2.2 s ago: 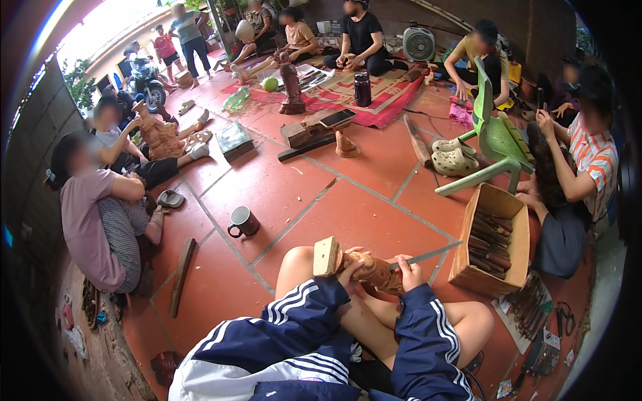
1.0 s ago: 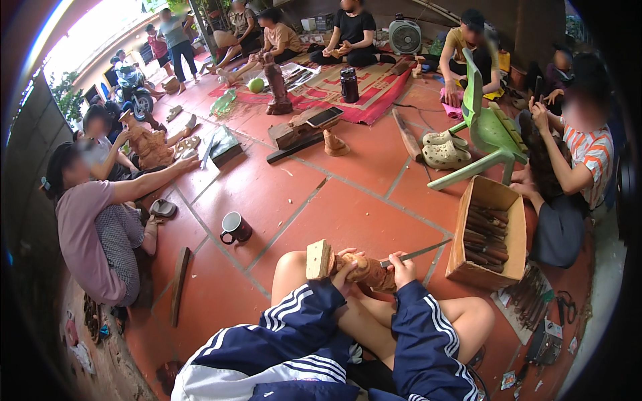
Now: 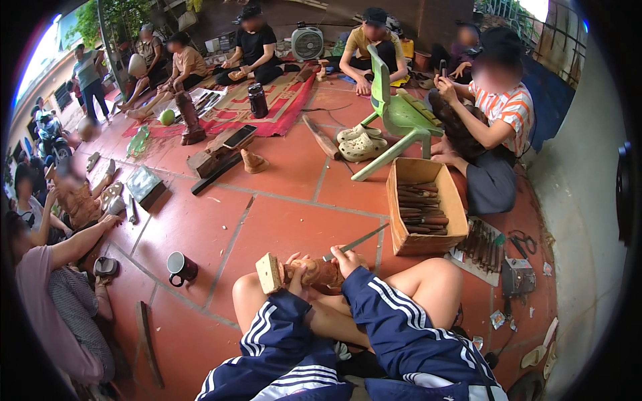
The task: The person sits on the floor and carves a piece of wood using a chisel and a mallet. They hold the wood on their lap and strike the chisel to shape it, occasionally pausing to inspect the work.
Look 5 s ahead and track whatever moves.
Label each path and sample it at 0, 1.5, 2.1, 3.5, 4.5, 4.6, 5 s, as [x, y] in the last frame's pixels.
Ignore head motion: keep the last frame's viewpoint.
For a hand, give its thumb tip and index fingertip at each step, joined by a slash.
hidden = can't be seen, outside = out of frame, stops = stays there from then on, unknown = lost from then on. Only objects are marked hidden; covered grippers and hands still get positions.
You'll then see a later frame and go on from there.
flat metal chisel: [357, 242] [354, 241] [355, 243] [366, 244] [370, 246] stops
right hand: [333, 247]/[332, 249] [333, 249]/[335, 250] [335, 250]/[336, 251] [343, 250]/[343, 254] stops

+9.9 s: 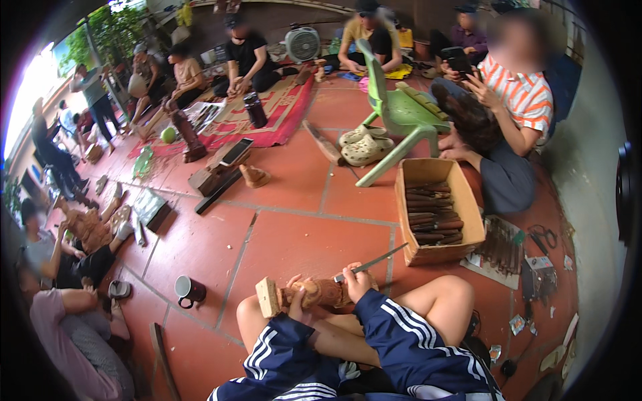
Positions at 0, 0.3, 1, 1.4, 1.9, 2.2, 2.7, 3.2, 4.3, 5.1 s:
right hand: [345, 269]/[348, 271] [343, 270]/[344, 274] [359, 263]/[359, 267] [361, 263]/[360, 266] [360, 263]/[360, 266] stops

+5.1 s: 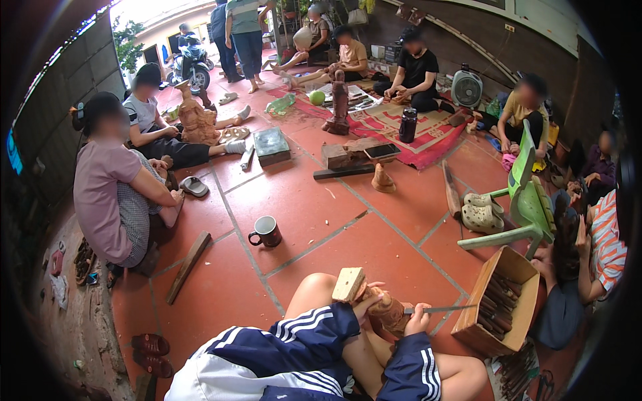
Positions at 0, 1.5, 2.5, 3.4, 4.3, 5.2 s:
right hand: [421, 306]/[418, 308] [418, 304]/[416, 307] [415, 305]/[412, 308] [411, 308]/[410, 312] [407, 304]/[407, 303] [412, 309]/[414, 307]

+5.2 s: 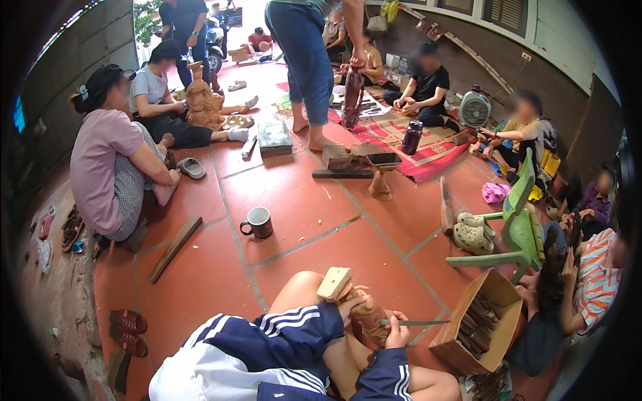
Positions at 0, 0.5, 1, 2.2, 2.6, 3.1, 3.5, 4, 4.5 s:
right hand: [394, 317]/[395, 316] [392, 314]/[392, 316] [395, 319]/[392, 323] [394, 324]/[392, 328] [393, 321]/[392, 325] stops

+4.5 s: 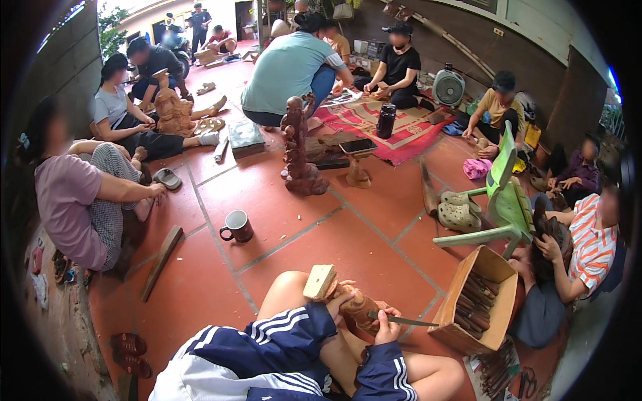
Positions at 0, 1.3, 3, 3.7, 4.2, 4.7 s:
flat metal chisel: [404, 321] [398, 318] [396, 309] stops
left hand: [353, 294]/[354, 284] [342, 290]/[344, 280] stops
right hand: [383, 311]/[385, 312] [374, 309]/[368, 322] [368, 302]/[370, 309] [382, 300]/[378, 309] [380, 300]/[377, 303] [381, 300]/[380, 302]

